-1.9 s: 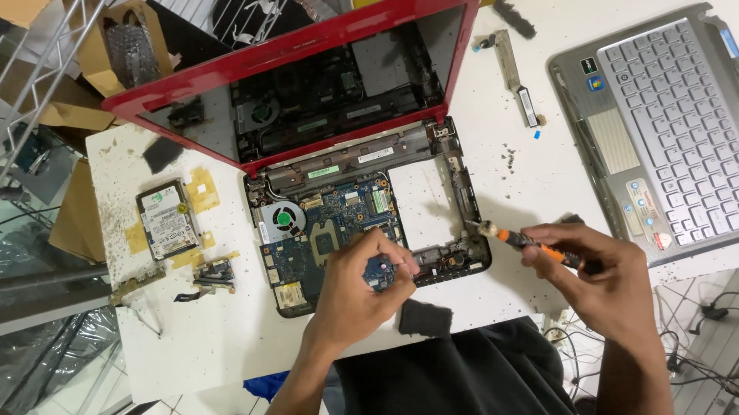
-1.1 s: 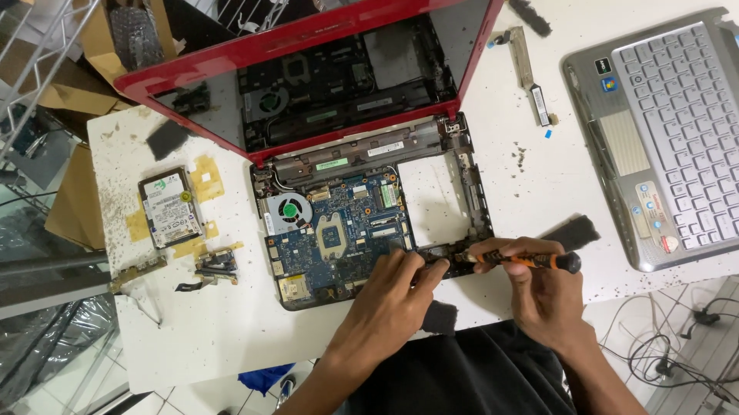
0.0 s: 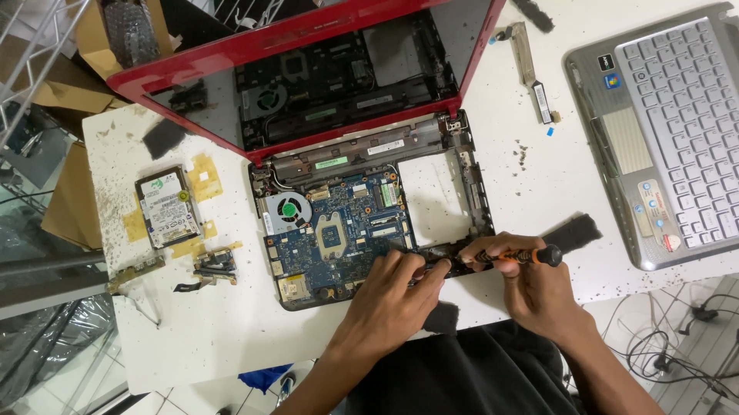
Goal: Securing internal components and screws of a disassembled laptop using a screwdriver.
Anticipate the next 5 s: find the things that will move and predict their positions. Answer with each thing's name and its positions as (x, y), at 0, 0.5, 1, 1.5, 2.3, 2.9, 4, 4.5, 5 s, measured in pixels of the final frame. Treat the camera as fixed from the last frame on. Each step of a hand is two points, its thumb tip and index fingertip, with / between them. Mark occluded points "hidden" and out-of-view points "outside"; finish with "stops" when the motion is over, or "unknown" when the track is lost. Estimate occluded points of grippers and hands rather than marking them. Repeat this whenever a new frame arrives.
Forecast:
orange and black screwdriver: (520, 256) (519, 268) (503, 236) (509, 259) (522, 249) (512, 254) (523, 226) (471, 258) (452, 265)
left hand: (437, 284)/(442, 262) (433, 283)/(442, 262) (435, 281)/(443, 261) (430, 278)/(442, 260) (403, 287)/(445, 259) (409, 287)/(443, 261) (427, 286)/(441, 261) (433, 288)/(430, 272) (433, 290)/(426, 275)
right hand: (509, 254)/(494, 248) (508, 259)/(495, 263) (503, 237)/(483, 240) (509, 256)/(487, 255) (508, 260)/(493, 245) (499, 250)/(493, 236) (526, 228)/(511, 225) (450, 272)/(459, 255) (443, 280)/(447, 250)

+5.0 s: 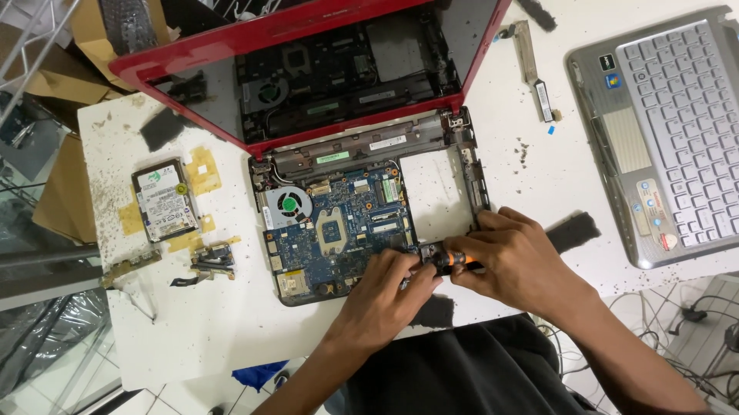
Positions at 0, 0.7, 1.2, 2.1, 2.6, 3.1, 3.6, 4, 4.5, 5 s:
orange and black screwdriver: (455, 261) (537, 263) (519, 270) (539, 253) (486, 216) (479, 221) (489, 227) (497, 279) (507, 220) (503, 242)
left hand: (436, 285)/(430, 270) (446, 278)/(442, 256) (449, 275)/(440, 255) (450, 278)/(443, 256) (428, 276)/(446, 262) (432, 274)/(451, 261) (425, 279)/(453, 254) (433, 275)/(442, 267) (432, 272)/(447, 266) (437, 276)/(451, 257)
right hand: (445, 275)/(449, 245) (514, 269)/(508, 251) (493, 276)/(489, 258) (516, 262)/(509, 245) (472, 233)/(461, 232) (470, 240)/(455, 248) (477, 242)/(461, 249) (471, 280)/(464, 272) (496, 236)/(464, 249) (493, 254)/(473, 252)

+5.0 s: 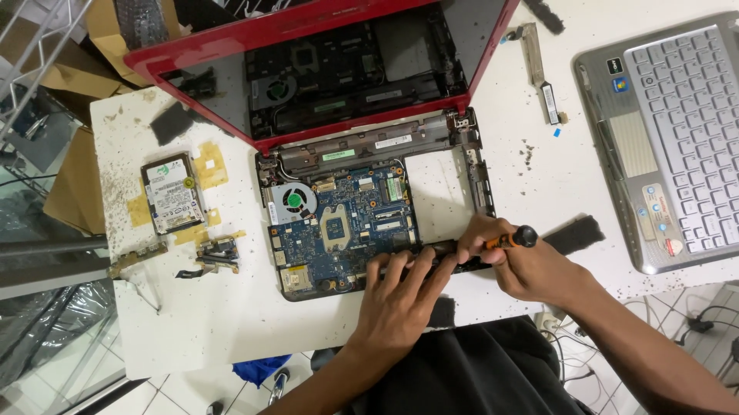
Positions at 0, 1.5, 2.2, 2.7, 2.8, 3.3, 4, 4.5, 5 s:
orange and black screwdriver: (503, 241) (628, 221) (610, 228) (578, 245) (582, 246) (598, 244) (598, 243) (592, 244) (591, 245)
left hand: (437, 273)/(451, 255) (384, 290)/(384, 279) (397, 301)/(393, 301) (442, 276)/(451, 284) (443, 273)/(454, 276) (454, 266)/(464, 266) (458, 264)/(465, 265) (441, 264)/(461, 263) (427, 267)/(459, 262)
right hand: (493, 252)/(473, 250) (648, 213)/(611, 214) (620, 221)/(586, 223) (559, 240)/(539, 259) (563, 239)/(543, 257) (578, 236)/(557, 253) (580, 237)/(557, 252) (575, 237)/(552, 252) (571, 236)/(550, 255)

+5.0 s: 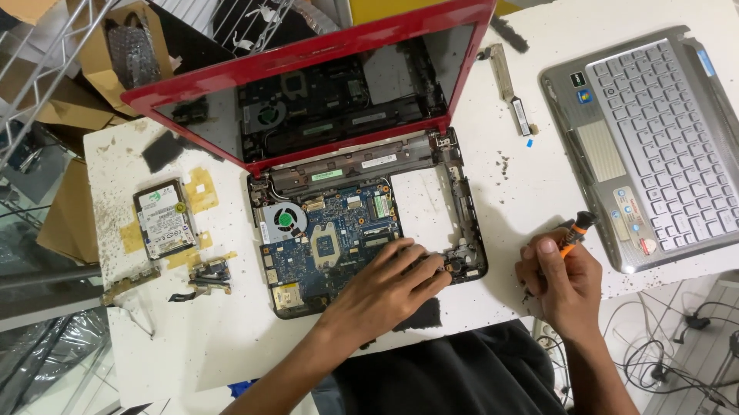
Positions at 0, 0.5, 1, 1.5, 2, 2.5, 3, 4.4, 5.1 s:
orange and black screwdriver: (566, 248) (507, 257) (491, 247) stops
open disassembled red laptop: (354, 171) (354, 171) (345, 156) stops
left hand: (415, 278)/(444, 271) (436, 304)/(442, 277) (435, 279)/(444, 256) (433, 273)/(438, 257) (433, 278)/(442, 252) (436, 284)/(442, 251) (440, 289)/(441, 253) (435, 282)/(442, 250) (425, 272)/(439, 254)
right hand: (547, 240)/(530, 259) (465, 280)/(484, 256) (457, 258)/(478, 264) (463, 261)/(465, 245) (466, 260)/(472, 249) (465, 259)/(473, 254) (464, 259)/(469, 250) (466, 260)/(465, 239) (464, 262)/(468, 248)

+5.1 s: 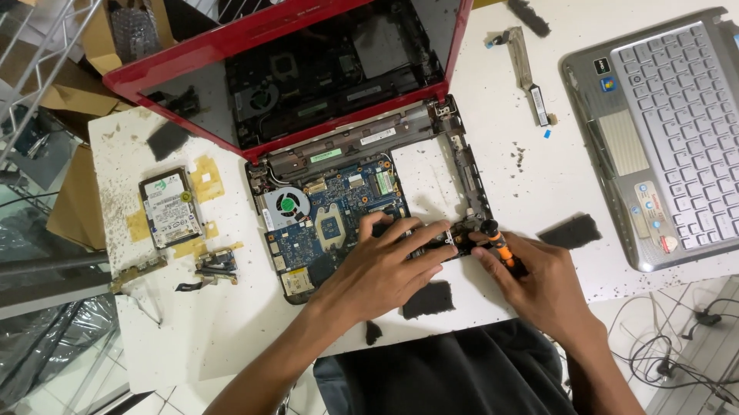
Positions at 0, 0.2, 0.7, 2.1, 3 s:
orange and black screwdriver: (502, 248) (502, 251) (472, 279) (461, 264) (471, 279)
left hand: (436, 269)/(451, 251) (430, 264)/(450, 249) (426, 243)/(454, 238) (422, 239)/(446, 229) (433, 235)/(449, 220)
right hand: (477, 259)/(482, 245) (476, 260)/(481, 254) (467, 275)/(459, 249) (468, 272)/(457, 239) (470, 278)/(455, 244)

